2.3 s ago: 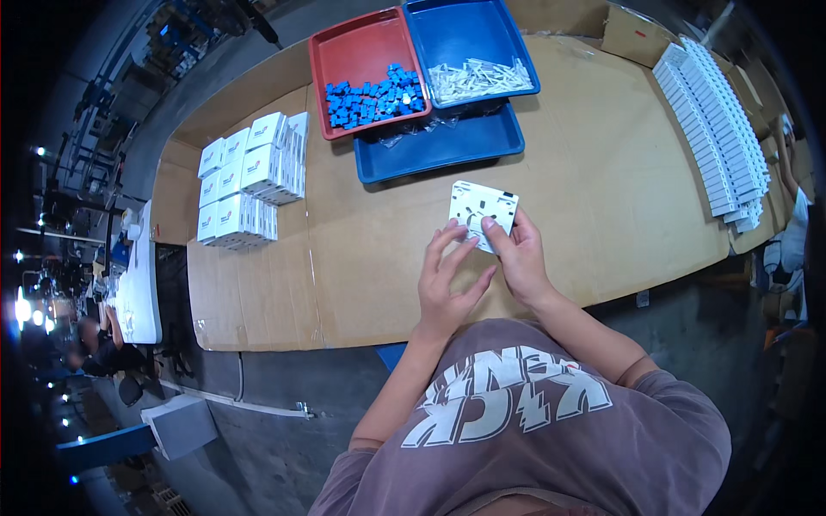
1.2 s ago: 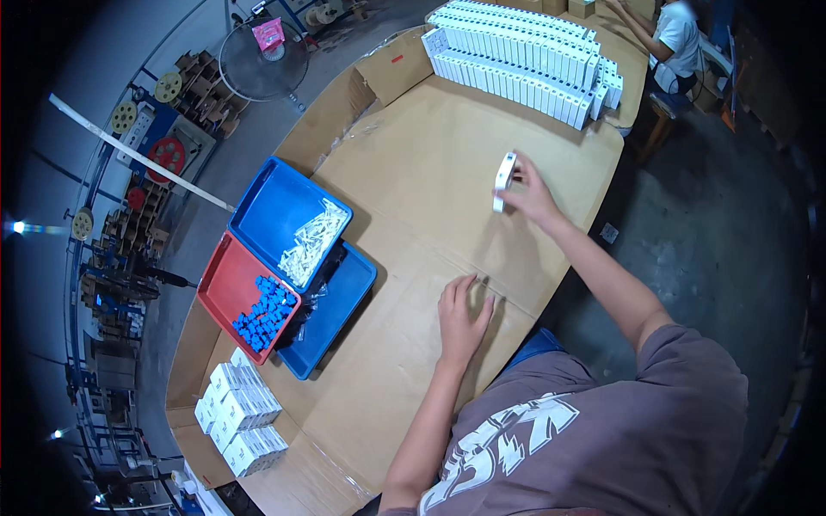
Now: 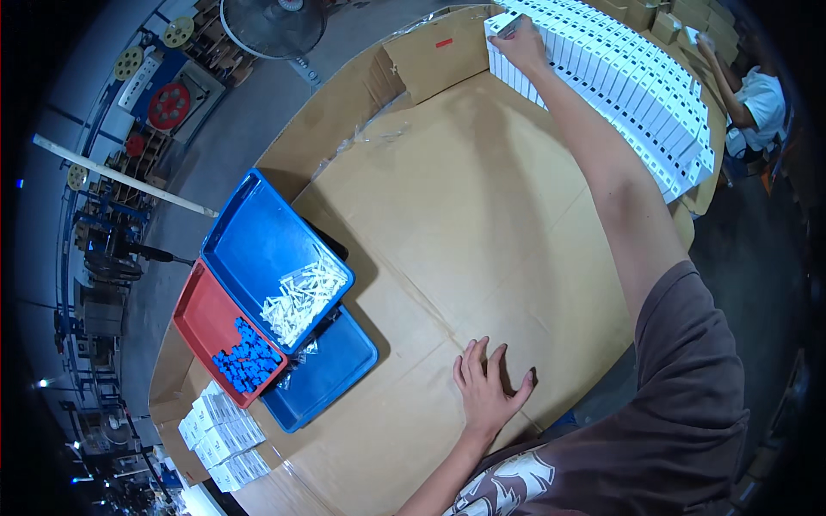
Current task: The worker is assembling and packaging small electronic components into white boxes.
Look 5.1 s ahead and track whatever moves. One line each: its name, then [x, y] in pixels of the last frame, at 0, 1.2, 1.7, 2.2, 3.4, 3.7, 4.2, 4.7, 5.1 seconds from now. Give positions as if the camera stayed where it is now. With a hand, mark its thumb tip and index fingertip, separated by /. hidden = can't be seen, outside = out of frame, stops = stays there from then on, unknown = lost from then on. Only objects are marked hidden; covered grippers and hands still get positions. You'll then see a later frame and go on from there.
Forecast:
white square plastic box with logo: hidden hidden hidden hidden [193, 404] [193, 404] [197, 391] [201, 380] [169, 381]
left hand: [529, 375]/[503, 348] [535, 360]/[504, 336] [499, 393]/[483, 379] [362, 487]/[350, 483] [388, 481]/[373, 479] [376, 480]/[364, 480] [377, 481]/[365, 480] [389, 477]/[370, 476] [384, 478]/[361, 475]
right hand: [490, 38]/[523, 15] [550, 263]/[544, 250] [521, 376]/[513, 360] [429, 417]/[421, 414] [209, 401]/[218, 395] [201, 400]/[215, 398] [210, 391]/[207, 376] [207, 377]/[202, 365] [173, 376]/[167, 367]

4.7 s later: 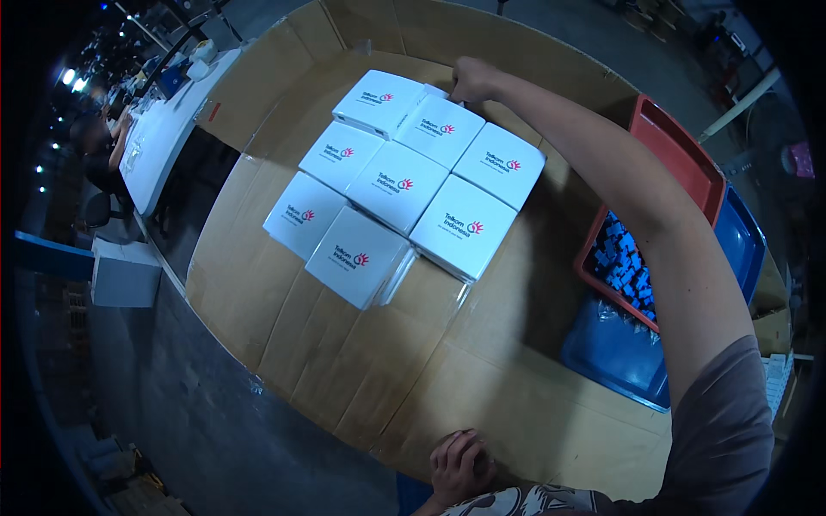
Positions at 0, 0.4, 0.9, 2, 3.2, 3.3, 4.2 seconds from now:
white square plastic box with logo: [439, 94] [483, 46] [684, 400] outside outside outside outside
left hand: [491, 458]/[482, 442] [491, 456]/[484, 437] [490, 449]/[484, 433] [554, 515]/[565, 501] outside/[555, 506] outside/[555, 505] outside/[551, 495]
right hand: [452, 106]/[458, 89] [495, 56]/[497, 41] [692, 373]/[714, 326] outside/[572, 513] outside unknown

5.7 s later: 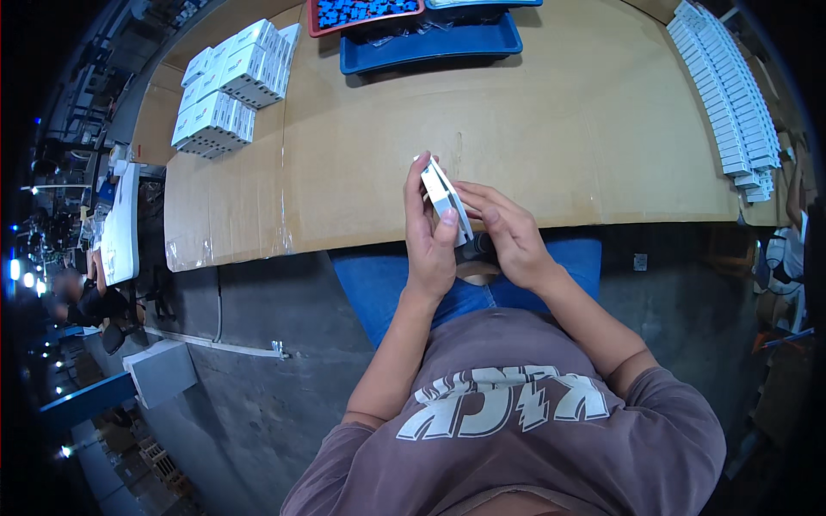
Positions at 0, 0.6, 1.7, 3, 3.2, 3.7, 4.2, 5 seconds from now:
white square plastic box with logo: [445, 201] [450, 205] [452, 232] [476, 236] [470, 237] [474, 221] [442, 199] [446, 201]
left hand: [454, 209]/[419, 155] [465, 217]/[430, 166] [459, 250]/[435, 192] [431, 205]/[483, 197] [430, 206]/[481, 198] [435, 202]/[481, 197] [420, 196]/[450, 183] [438, 197]/[468, 202]
right hand: [477, 219]/[459, 189] [460, 218]/[451, 189] [471, 228]/[452, 242] [467, 271]/[455, 204] [463, 278]/[459, 209] [487, 261]/[474, 187] [466, 236]/[451, 190] [468, 223]/[464, 193]

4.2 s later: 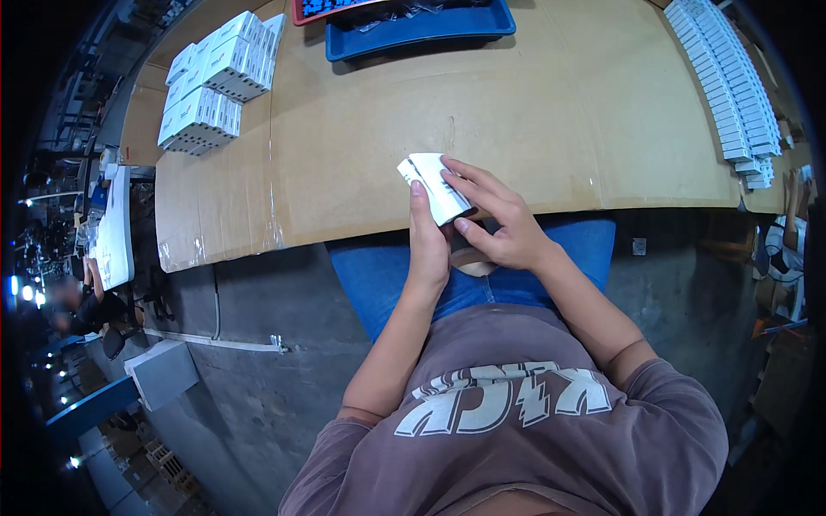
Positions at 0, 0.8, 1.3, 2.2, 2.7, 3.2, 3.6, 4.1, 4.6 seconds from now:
white square plastic box with logo: [436, 187] [440, 189] [441, 187] [443, 190] [434, 201] [455, 218] [446, 206] [439, 202] [437, 215]
left hand: [412, 185]/[444, 170] [431, 185]/[463, 189] [467, 217]/[418, 156] [425, 198]/[436, 155] [408, 212]/[417, 158] [445, 262]/[437, 174] [451, 230]/[419, 166] [452, 208]/[427, 167] [434, 229]/[422, 177]
right hand: [462, 225]/[445, 177] [464, 211]/[458, 181] [476, 180]/[458, 172] [450, 225]/[454, 179] [468, 187]/[448, 167] [471, 191]/[440, 206] [461, 192]/[449, 186] [449, 204]/[434, 190] [449, 212]/[425, 213]

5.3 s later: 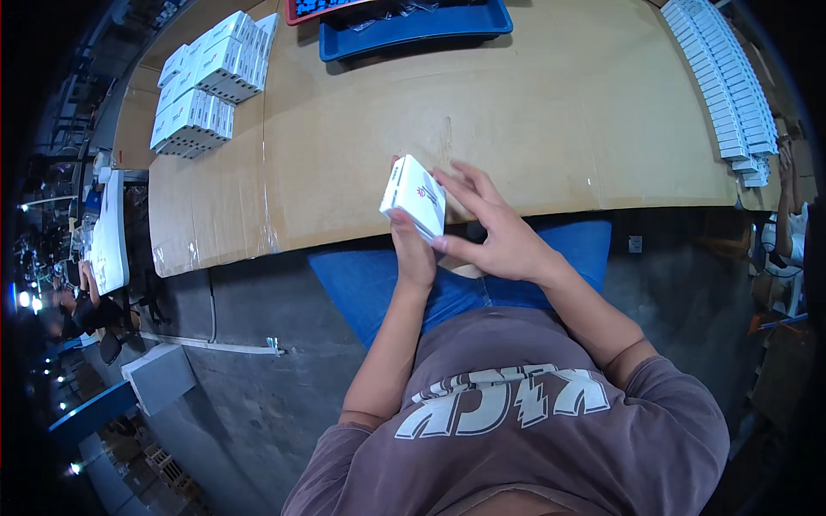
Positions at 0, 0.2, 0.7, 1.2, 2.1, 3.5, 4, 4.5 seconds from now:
white square plastic box with logo: [414, 199] [449, 212] [452, 218] [427, 192] [435, 196] [453, 192] [432, 199] [434, 204]
left hand: [393, 214]/[403, 164] [404, 192]/[453, 181] [414, 196]/[461, 187] [398, 191]/[431, 170] [422, 191]/[449, 191] [462, 209]/[407, 155] [427, 205]/[412, 160] [429, 220]/[413, 162]
right hand: [443, 230]/[439, 172] [451, 253]/[437, 185] [457, 254]/[443, 190] [463, 218]/[447, 170] [463, 215]/[450, 185] [459, 196]/[449, 176] [449, 225]/[440, 184] [457, 226]/[443, 186]

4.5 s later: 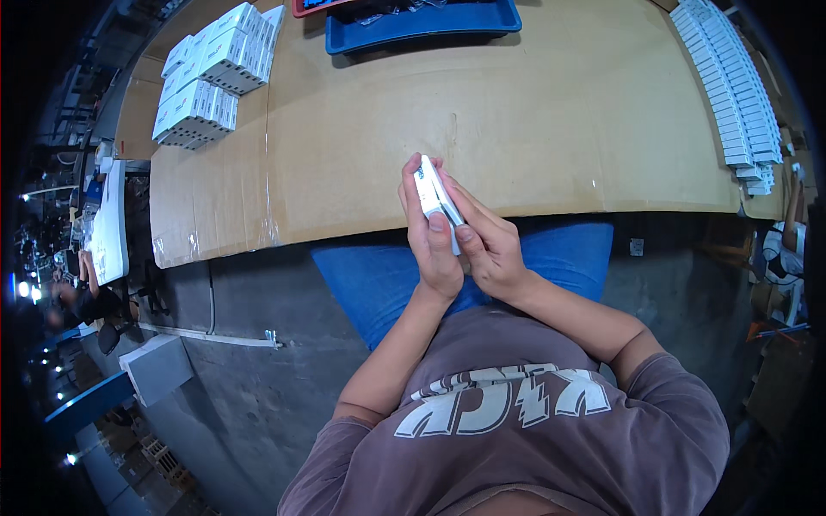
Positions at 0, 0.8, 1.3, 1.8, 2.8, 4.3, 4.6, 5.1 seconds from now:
white square plastic box with logo: [438, 201] [474, 219] [450, 201] [439, 209] [429, 195] [463, 185] [428, 188] [422, 191]
left hand: [432, 218]/[418, 158] [486, 263]/[466, 179] [452, 218]/[431, 159] [464, 226]/[423, 170] [449, 235]/[387, 166] [456, 199]/[450, 170] [394, 188]/[435, 168] [409, 186]/[435, 180]
right hand: [460, 224]/[447, 183] [472, 192]/[446, 204] [473, 188]/[450, 188] [452, 208]/[435, 195] [462, 195]/[437, 183] [498, 178]/[458, 151] [461, 221]/[444, 174] [452, 216]/[441, 184]

